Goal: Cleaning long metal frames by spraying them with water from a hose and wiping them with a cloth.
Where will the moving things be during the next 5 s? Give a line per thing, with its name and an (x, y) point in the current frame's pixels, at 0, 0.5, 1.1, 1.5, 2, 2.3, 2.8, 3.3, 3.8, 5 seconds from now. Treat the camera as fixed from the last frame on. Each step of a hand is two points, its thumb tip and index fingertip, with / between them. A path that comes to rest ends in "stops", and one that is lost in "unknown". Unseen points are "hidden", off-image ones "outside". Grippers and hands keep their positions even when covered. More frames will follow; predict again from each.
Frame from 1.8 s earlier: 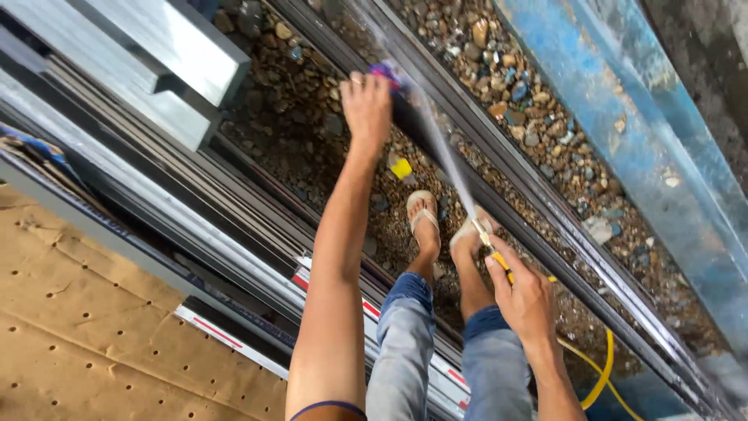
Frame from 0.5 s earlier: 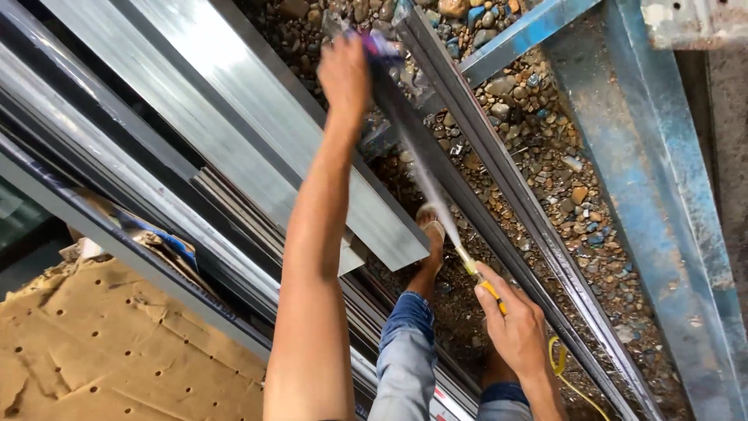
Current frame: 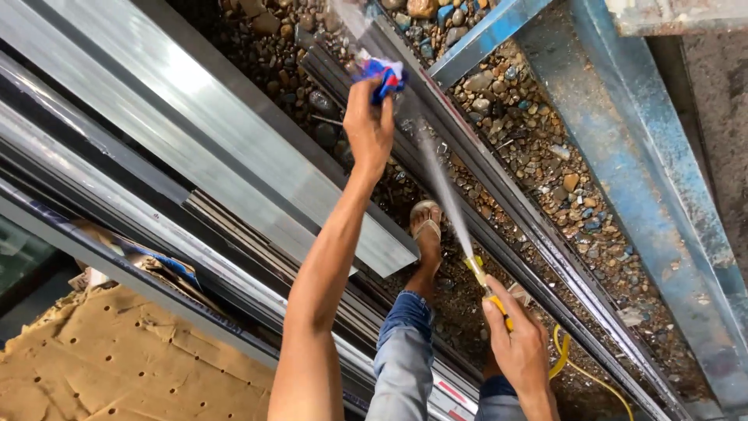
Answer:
blue and white cloth: (385, 76) (421, 97) (387, 80) (345, 38) (425, 110) (486, 178) (534, 239) (512, 218) (589, 309) (625, 347)
yellow hose with spray nozzle: (492, 299) (494, 306) (502, 312) (500, 320) (513, 346) (528, 360) (581, 386) (597, 402) outside outside
left hand: (384, 96)/(380, 81) (408, 104)/(420, 97) (420, 134)/(428, 120) (342, 51)/(343, 49) (432, 125)/(429, 117) (481, 200)/(494, 190) (535, 250)/(542, 244) (506, 227)/(510, 225) (585, 319)/(590, 316) (616, 352)/(617, 349)
right hand: (488, 310)/(491, 280) (488, 315)/(489, 284) (497, 320)/(500, 293) (496, 332)/(497, 304) (509, 358)/(513, 327) (523, 371)/(525, 346) (582, 394)/(574, 371) (604, 412)/(588, 389) outside/(615, 419) outside

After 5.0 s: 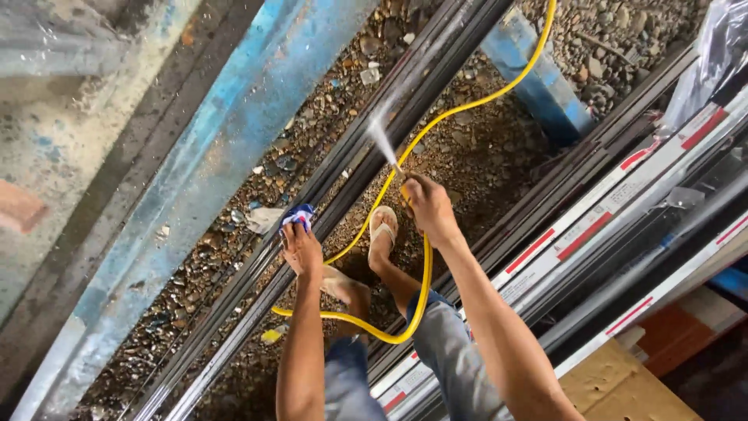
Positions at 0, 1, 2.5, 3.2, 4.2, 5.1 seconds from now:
blue and white cloth: (299, 218) outside (349, 216) (277, 386) (318, 269) (249, 332)
yellow hose with spray nozzle: (406, 185) (565, 5) (452, 164) (346, 304) (338, 311) (347, 310)
long metal frame with partly peeled white film: (286, 275) (286, 275) (286, 275) (286, 275) (302, 277) (257, 320)
left hand: (307, 228)/(304, 226) outside (353, 221)/(353, 223) (270, 401)/(278, 398) (298, 266)/(319, 275) (247, 325)/(250, 314)
right hand: (411, 179)/(399, 185) outside/(558, 4) (450, 163)/(446, 175) (342, 308)/(340, 298) (332, 318)/(338, 301) (345, 317)/(342, 300)

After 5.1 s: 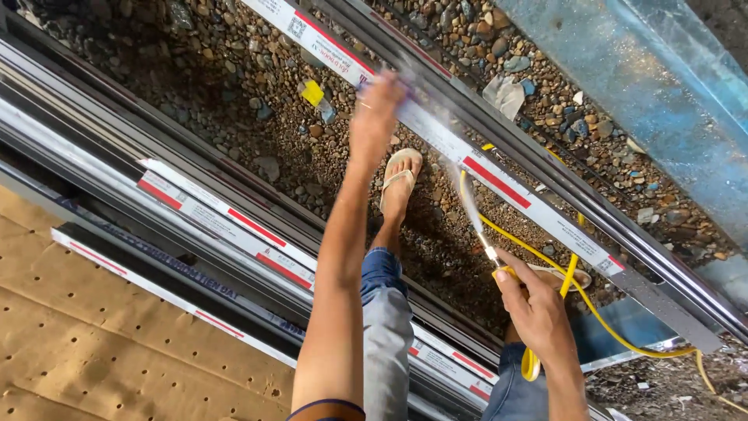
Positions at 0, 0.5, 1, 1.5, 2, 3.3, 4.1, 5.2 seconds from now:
blue and white cloth: (383, 87) (356, 60) (343, 56) (343, 63) outside outside outside (340, 47)
yellow hose with spray nozzle: (499, 267) (469, 252) (415, 209) (368, 172) (232, 80) outside outside (368, 261)
left hand: (403, 88)/(406, 84) (355, 72)/(369, 56) (352, 68)/(364, 55) (352, 88)/(359, 72) outside outside outside (310, 76)/(328, 37)
right hand: (503, 274)/(496, 250) (472, 259)/(467, 235) (414, 217)/(419, 192) (359, 172)/(366, 150) (221, 83)/(242, 67) outside outside (362, 265)/(374, 256)

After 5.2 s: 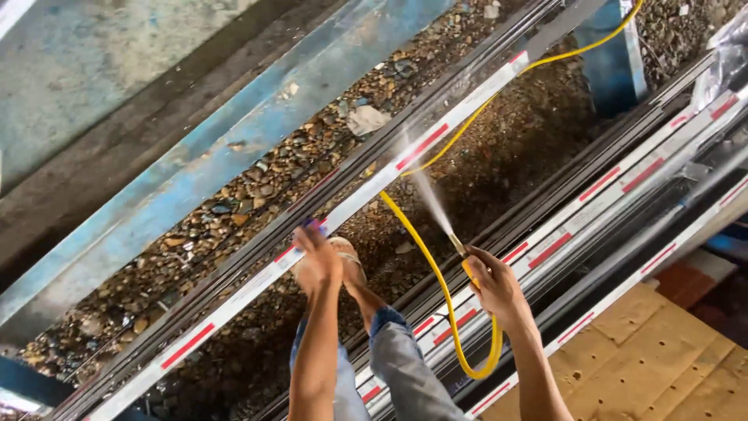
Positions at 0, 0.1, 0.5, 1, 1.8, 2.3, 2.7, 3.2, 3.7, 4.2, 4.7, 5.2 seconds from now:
blue and white cloth: (312, 230) (351, 205) (375, 194) (489, 87) (539, 32) (561, 12) (509, 68) (410, 124) (406, 122) (402, 120) (398, 119) (445, 62)
yellow hose with spray nozzle: (466, 260) (484, 254) (518, 199) (602, 128) (634, 93) (623, 120) (627, 120) (584, 141) (561, 148) (546, 157) (527, 159) (564, 103)
long metal frame with full white film: (333, 185) (333, 185) (333, 185) (333, 185) (333, 185) (333, 185) (333, 185) (333, 185) (364, 177) (359, 155) stops
left hand: (325, 256)/(304, 237) (355, 227)/(347, 205) (378, 199)/(375, 191) (488, 92)/(482, 87) (539, 36)/(535, 26) (529, 40)/(567, 14) (495, 85)/(508, 71) (419, 102)/(400, 83) (409, 149)/(392, 118) (402, 139)/(385, 116) (402, 133)/(394, 105) (443, 75)/(440, 66)
right hand: (467, 265)/(465, 253) (486, 250)/(482, 246) (525, 202)/(513, 198) (616, 127)/(591, 130) (649, 94)/(623, 95) (638, 120)/(611, 121) (641, 120)/(617, 120) (599, 143)/(578, 140) (577, 154)/(560, 148) (555, 161)/(542, 155) (540, 167)/(522, 160) (574, 100)/(557, 108)

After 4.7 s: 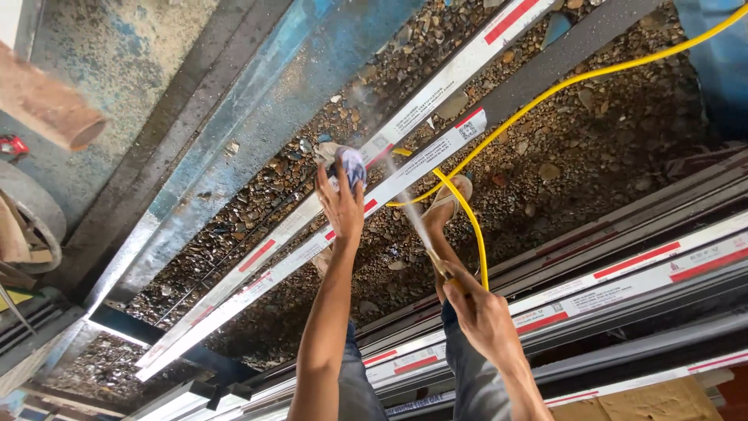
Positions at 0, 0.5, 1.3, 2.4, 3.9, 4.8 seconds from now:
blue and white cloth: (349, 168) (415, 87) (385, 180) (368, 163) (268, 261) (236, 284)
yellow hose with spray nozzle: (446, 274) (511, 207) (513, 210) (475, 176) (288, 308) (211, 361)
left hand: (360, 180)/(338, 158) (413, 104)/(405, 96) (381, 178)/(378, 169) (386, 170)/(360, 166) (268, 264)/(262, 262) (244, 290)/(233, 292)
right hand: (453, 293)/(446, 269) (514, 216)/(512, 204) (533, 210)/(524, 205) (477, 182)/(470, 169) (285, 317)/(289, 297) (202, 368)/(213, 349)

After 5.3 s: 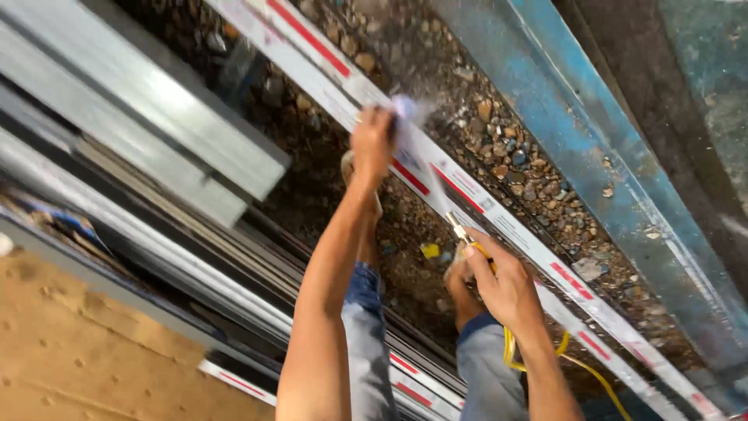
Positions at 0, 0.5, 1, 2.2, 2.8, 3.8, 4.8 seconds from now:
blue and white cloth: (401, 117) (325, 69) (305, 34) (441, 174) (393, 176) (365, 199) (481, 315)
yellow hose with spray nozzle: (470, 243) (379, 182) (356, 182) (479, 305) (496, 347) (402, 324) (572, 388)
left hand: (393, 122)/(393, 114) (318, 82)/(316, 64) (302, 42)/(294, 22) (437, 170)/(434, 161) (397, 167)/(384, 154) (347, 184)/(363, 189) (483, 303)/(488, 303)
right hand: (469, 250)/(463, 231) (378, 184)/(383, 167) (350, 185)/(359, 166) (489, 311)/(477, 284) (510, 356)/(494, 324) (403, 329)/(395, 300) (584, 394)/(572, 376)

